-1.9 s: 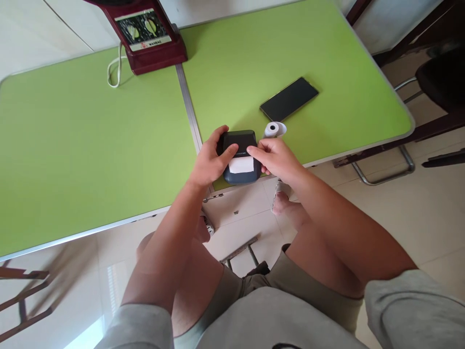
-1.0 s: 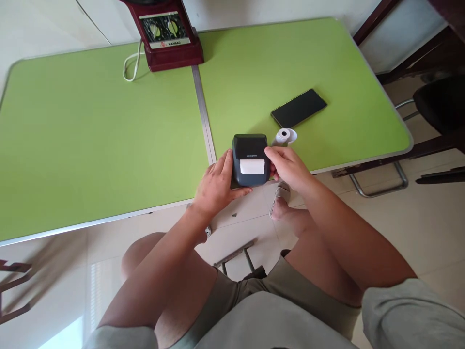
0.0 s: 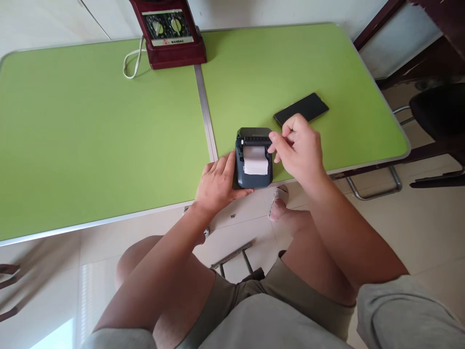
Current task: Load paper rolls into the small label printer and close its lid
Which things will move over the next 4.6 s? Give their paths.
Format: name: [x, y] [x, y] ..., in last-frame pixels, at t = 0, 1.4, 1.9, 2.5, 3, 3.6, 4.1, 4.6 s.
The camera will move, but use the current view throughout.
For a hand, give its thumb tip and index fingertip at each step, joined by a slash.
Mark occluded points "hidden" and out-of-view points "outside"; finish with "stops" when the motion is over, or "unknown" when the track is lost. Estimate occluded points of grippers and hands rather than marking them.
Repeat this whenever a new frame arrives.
thin paper roll with wide black core: [254, 157] [330, 132] [325, 134] stops
white paper roll with small core: [287, 139] [287, 139] [287, 139] [286, 132] [255, 145] [254, 148] [255, 157] [255, 159]
left hand: [255, 186]/[235, 151] [255, 186]/[234, 150] [257, 186]/[234, 150] [256, 185]/[233, 150] [257, 186]/[233, 150] [257, 186]/[234, 151] [255, 190]/[249, 162] [253, 189]/[249, 164]
right hand: [268, 135]/[281, 141] [309, 133]/[320, 133] [300, 139]/[307, 116] [274, 143]/[284, 122] [256, 151]/[253, 142] [255, 149]/[257, 150] [263, 160]/[264, 161] [283, 126]/[284, 123]

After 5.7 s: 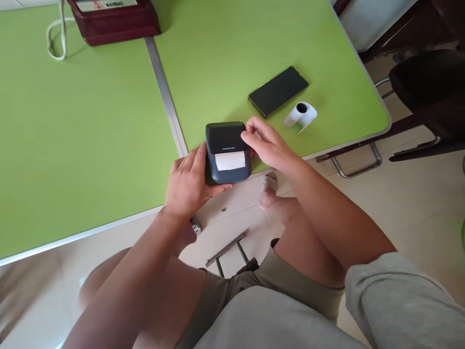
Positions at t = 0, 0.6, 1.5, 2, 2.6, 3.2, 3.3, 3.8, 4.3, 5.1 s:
thin paper roll with wide black core: [299, 114] [299, 114] [299, 114] [299, 114] [299, 114] [251, 120] [232, 131] [227, 131] [226, 137] [227, 148]
white paper roll with small core: hidden hidden [233, 128] [269, 122] [260, 123] stops
left hand: [235, 186]/[208, 143] [235, 185]/[210, 146] [234, 185]/[207, 146] [233, 185]/[207, 145] [235, 188]/[206, 145] [234, 185]/[206, 145] [234, 183]/[207, 145] [232, 182]/[208, 146] [232, 182]/[206, 147] [230, 187]/[225, 162]
right hand: [235, 136]/[249, 139] [233, 143]/[249, 136] [241, 134]/[228, 117] [250, 128]/[258, 127] [292, 113]/[303, 87] [256, 130]/[246, 89] [243, 138]/[222, 114] [239, 137]/[224, 134] [237, 137]/[230, 142] [235, 113]/[230, 88]

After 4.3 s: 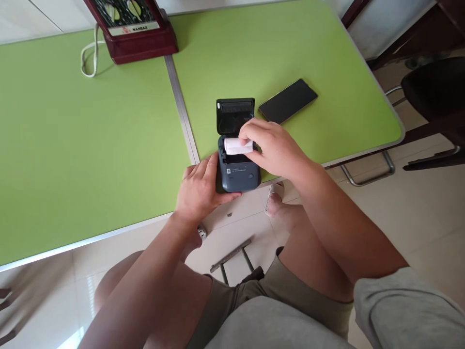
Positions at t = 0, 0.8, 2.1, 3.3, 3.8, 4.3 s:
thin paper roll with wide black core: [238, 146] [239, 157] stops
left hand: [243, 189]/[218, 154] [240, 194]/[236, 169] [244, 192]/[219, 153] [243, 192]/[218, 150] [244, 191]/[221, 151] [245, 190]/[219, 154]
right hand: [248, 146]/[242, 151] [248, 125]/[244, 102] [249, 146]/[268, 168] [252, 150]/[264, 170] [249, 161]/[269, 169] [244, 132]/[251, 134]

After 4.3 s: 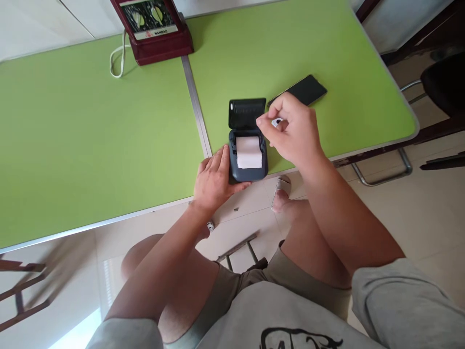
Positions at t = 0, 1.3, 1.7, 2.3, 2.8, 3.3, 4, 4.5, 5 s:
thin paper roll with wide black core: [248, 147] [321, 116] [314, 117] stops
white paper roll with small core: [278, 123] [278, 123] [278, 123] [279, 124] [252, 134] [249, 146] hidden hidden hidden
left hand: [252, 180]/[229, 146] [253, 179]/[228, 144] [253, 180]/[228, 144] [252, 182]/[229, 144] [253, 182]/[228, 144] [252, 182]/[230, 144] [251, 183]/[244, 159] [254, 182]/[239, 145] [256, 182]/[231, 141]
right hand: [253, 124]/[260, 127] [300, 120]/[312, 120] [302, 123]/[306, 96] [270, 131]/[275, 103] [254, 141]/[240, 128] [250, 147]/[243, 152] [272, 115]/[271, 107] [248, 146]/[246, 127] [249, 146]/[243, 121]

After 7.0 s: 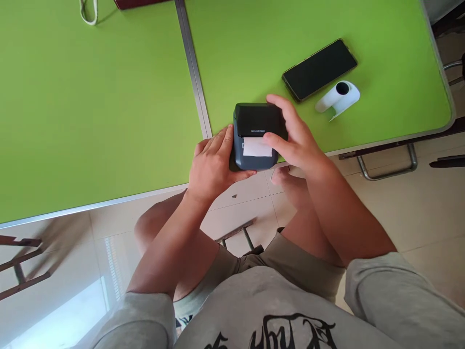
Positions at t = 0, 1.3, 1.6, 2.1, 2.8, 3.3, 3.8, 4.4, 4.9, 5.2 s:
thin paper roll with wide black core: [337, 96] [337, 96] [337, 96] [337, 96] [273, 106] [255, 122] [257, 131] stops
white paper roll with small core: hidden [320, 112] [298, 102] stops
left hand: [261, 172]/[239, 125] [257, 170]/[233, 125] [259, 170]/[233, 123] [258, 169]/[232, 123] [256, 170]/[234, 124] [257, 170]/[235, 123] [255, 171]/[252, 141] [255, 172]/[246, 128] [255, 166]/[234, 124] [255, 169]/[237, 125]
right hand: [262, 135]/[261, 100] [305, 114]/[307, 103] [277, 112]/[285, 102] [327, 100]/[350, 66] [274, 114]/[260, 93] [258, 121]/[254, 122] [269, 87]/[274, 52] [261, 118]/[289, 133] [271, 114]/[285, 139] [264, 123]/[282, 139]

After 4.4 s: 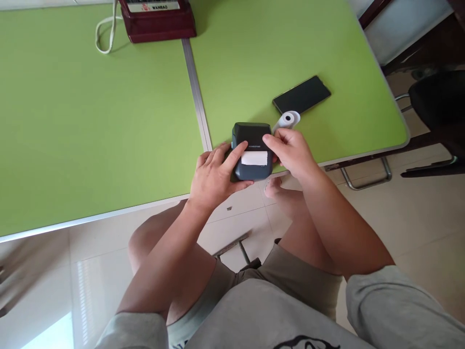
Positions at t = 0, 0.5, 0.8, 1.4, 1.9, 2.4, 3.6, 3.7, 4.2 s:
thin paper roll with wide black core: [253, 145] [253, 145] [253, 145] [253, 145] [253, 145] [252, 142] hidden hidden [312, 118]
white paper roll with small core: [288, 120] [288, 120] [288, 120] hidden hidden hidden [285, 120] [285, 124] [260, 131]
left hand: [251, 182]/[243, 142] [252, 176]/[232, 139] stops
right hand: [257, 135]/[281, 148] [265, 131]/[278, 152] [260, 139]/[275, 152] [262, 112]/[279, 119] [259, 124]/[258, 127] [248, 146]/[251, 134] [273, 130]/[275, 112] [275, 130]/[274, 116] [259, 137]/[251, 130]

